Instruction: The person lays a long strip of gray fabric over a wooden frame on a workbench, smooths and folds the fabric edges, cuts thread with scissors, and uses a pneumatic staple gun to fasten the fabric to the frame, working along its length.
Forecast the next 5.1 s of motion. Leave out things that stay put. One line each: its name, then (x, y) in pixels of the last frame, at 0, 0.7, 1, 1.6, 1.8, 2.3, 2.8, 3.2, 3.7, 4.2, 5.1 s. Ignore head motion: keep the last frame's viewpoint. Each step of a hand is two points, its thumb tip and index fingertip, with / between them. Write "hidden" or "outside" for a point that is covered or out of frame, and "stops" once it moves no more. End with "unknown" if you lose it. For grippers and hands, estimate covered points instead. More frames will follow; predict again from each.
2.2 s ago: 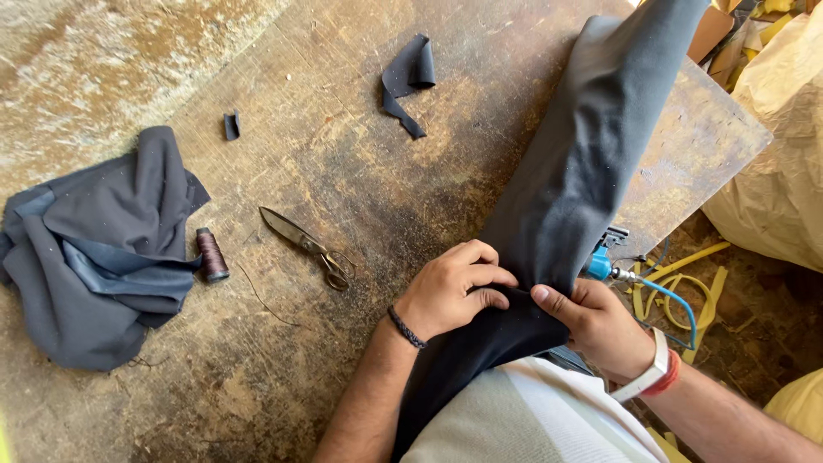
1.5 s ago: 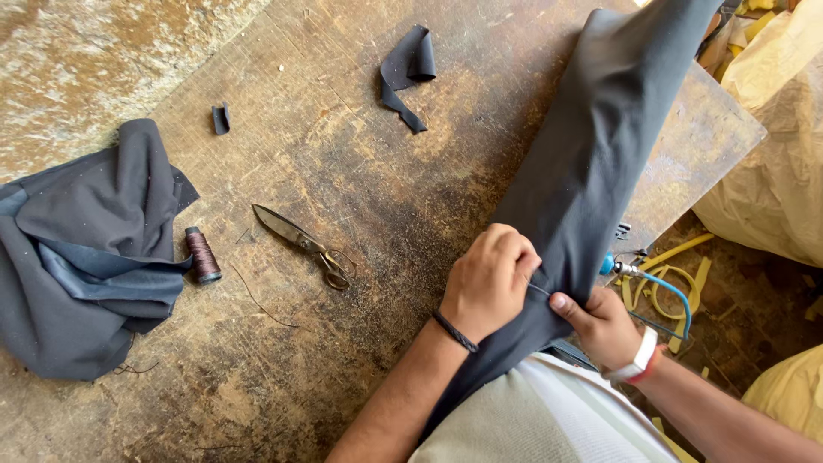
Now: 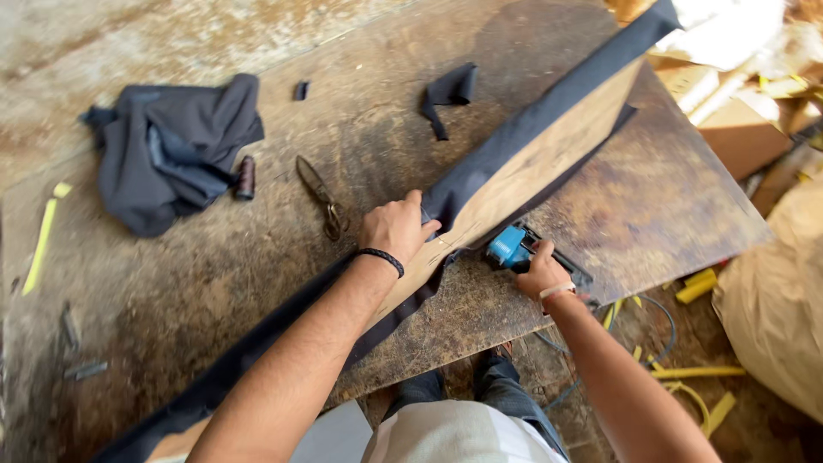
long wooden panel covered in gray fabric: (411, 257) (401, 277) (403, 273) (413, 262) (434, 246) (448, 239) (385, 299) (345, 323) (356, 250) (357, 251) (306, 354)
blue pneumatic staple gun: (530, 255) (461, 263) (459, 263) (536, 252) (548, 265) stops
left hand: (439, 225)/(413, 205) (399, 218)/(397, 211) (400, 216)/(399, 208) (442, 246)/(411, 199) (443, 251)/(417, 207) (443, 260)/(417, 224) (455, 251)/(436, 216) (295, 383)/(261, 356) (303, 323)/(263, 336) (397, 195)/(384, 183) (211, 433)/(236, 408)
right hand: (519, 274)/(537, 241) (449, 288)/(456, 288) (453, 288)/(463, 284) (515, 271)/(533, 239) (580, 167)/(575, 163) (753, 7)/(717, 12) (594, 73)/(595, 74) (396, 286)/(379, 264) (393, 200)/(388, 190) (417, 179)/(402, 157) (337, 315)/(304, 309)

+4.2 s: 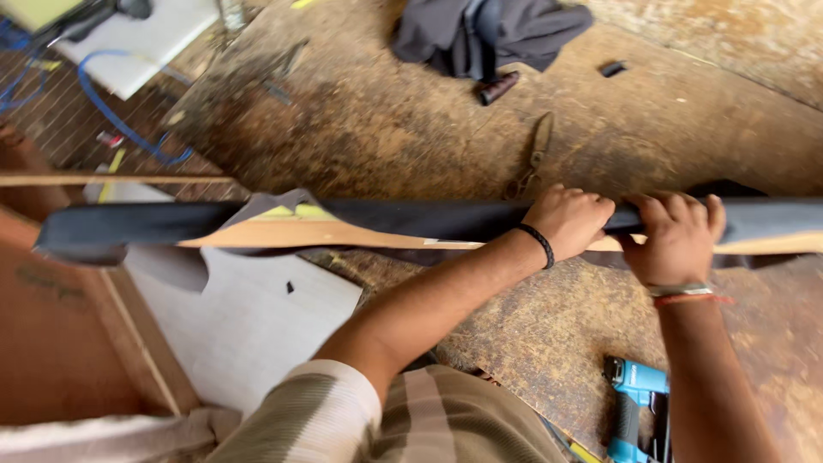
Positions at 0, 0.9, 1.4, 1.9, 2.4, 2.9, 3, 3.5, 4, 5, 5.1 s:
long wooden panel covered in gray fabric: (514, 225) (421, 251) (437, 242) (430, 223) (399, 225) (397, 229) (399, 232) (397, 228) (403, 234) (432, 242) (446, 244)
left hand: (601, 228)/(605, 208) (316, 221)/(339, 224) (327, 233)/(360, 237) (323, 231)/(344, 232) (326, 236)/(339, 238) (327, 237)/(338, 238) (328, 238)/(338, 237) (323, 244)/(333, 240) (324, 243)/(327, 241) (405, 269)/(461, 219) (428, 266)/(494, 225)
right hand: (622, 232)/(638, 206) (466, 253)/(455, 223) (425, 286)/(428, 236) (315, 257)/(326, 236) (318, 263)/(334, 252) (312, 269)/(342, 254) (329, 275)/(339, 271) (324, 258)/(314, 269) (328, 259)/(318, 284) (339, 261)/(330, 283) (335, 261)/(327, 288)

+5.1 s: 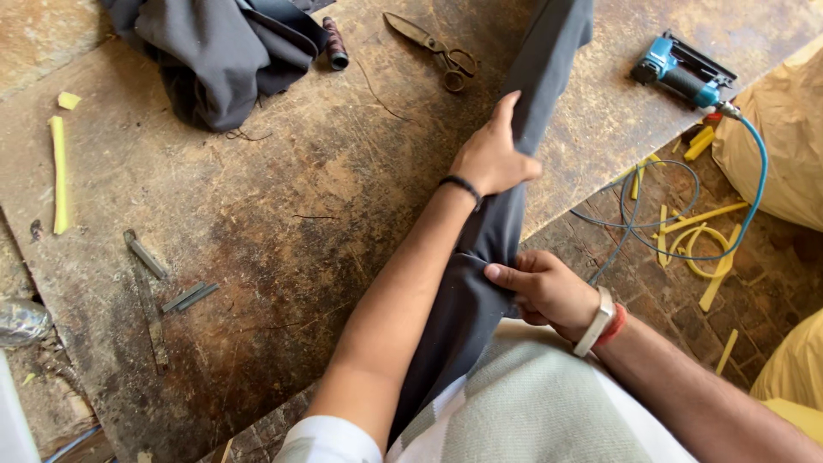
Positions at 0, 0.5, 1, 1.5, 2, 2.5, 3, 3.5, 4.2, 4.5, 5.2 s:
long wooden panel covered in gray fabric: (527, 135) (517, 140) (487, 140) (467, 116) (445, 86) (436, 92) (453, 78) (458, 80) (458, 68) (463, 59) (442, 69)
blue pneumatic staple gun: (682, 72) (682, 72) (682, 72) (682, 72) (682, 72) (654, 62) (508, 236) (480, 268) (544, 227) (660, 170) (746, 96)
left hand: (528, 173)/(510, 92) (521, 165)/(500, 85) (475, 186)/(457, 142) (426, 251)/(387, 208) (399, 276)/(361, 229) (412, 261)/(375, 212) (417, 246)/(374, 213) (382, 248)/(370, 213) (429, 255)/(375, 205) (440, 248)/(386, 222) (407, 199)/(374, 226)
right hand: (491, 268)/(521, 285) (513, 276)/(505, 294) (451, 262)/(439, 268) (424, 257)/(427, 273) (602, 111)/(617, 83) (635, 92)/(664, 59) (499, 262)/(502, 247) (462, 284)/(468, 276) (512, 246)/(500, 232) (621, 187)/(586, 165) (703, 119)/(657, 104)

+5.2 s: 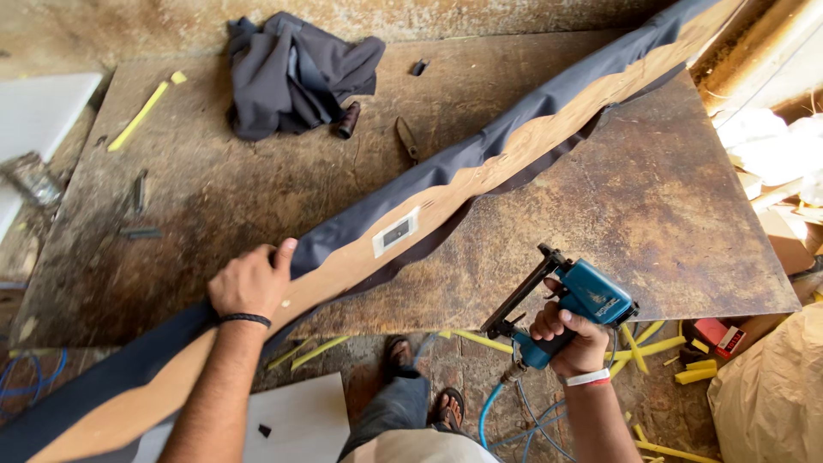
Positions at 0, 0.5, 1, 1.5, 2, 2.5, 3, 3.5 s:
long wooden panel covered in gray fabric: (457, 177) (475, 197) (465, 221) (486, 242) (471, 221) (471, 221) (375, 247) (356, 254)
blue pneumatic staple gun: (570, 306) (574, 264) (607, 279) (650, 297) (534, 272) (374, 289) (277, 292) (287, 272)
left hand: (295, 243)/(270, 250) (449, 168)/(449, 158) (449, 200)/(450, 186) (487, 179)/(495, 162) (382, 325)/(381, 316) (273, 385)/(256, 378) (158, 363)/(135, 360) (153, 322)/(154, 318)
right hand: (565, 314)/(548, 283) (553, 291)/(553, 266) (573, 300)/(573, 281) (614, 315)/(609, 295) (516, 291)/(512, 284) (390, 306)/(399, 299) (327, 314)/(322, 276) (328, 306)/(319, 263)

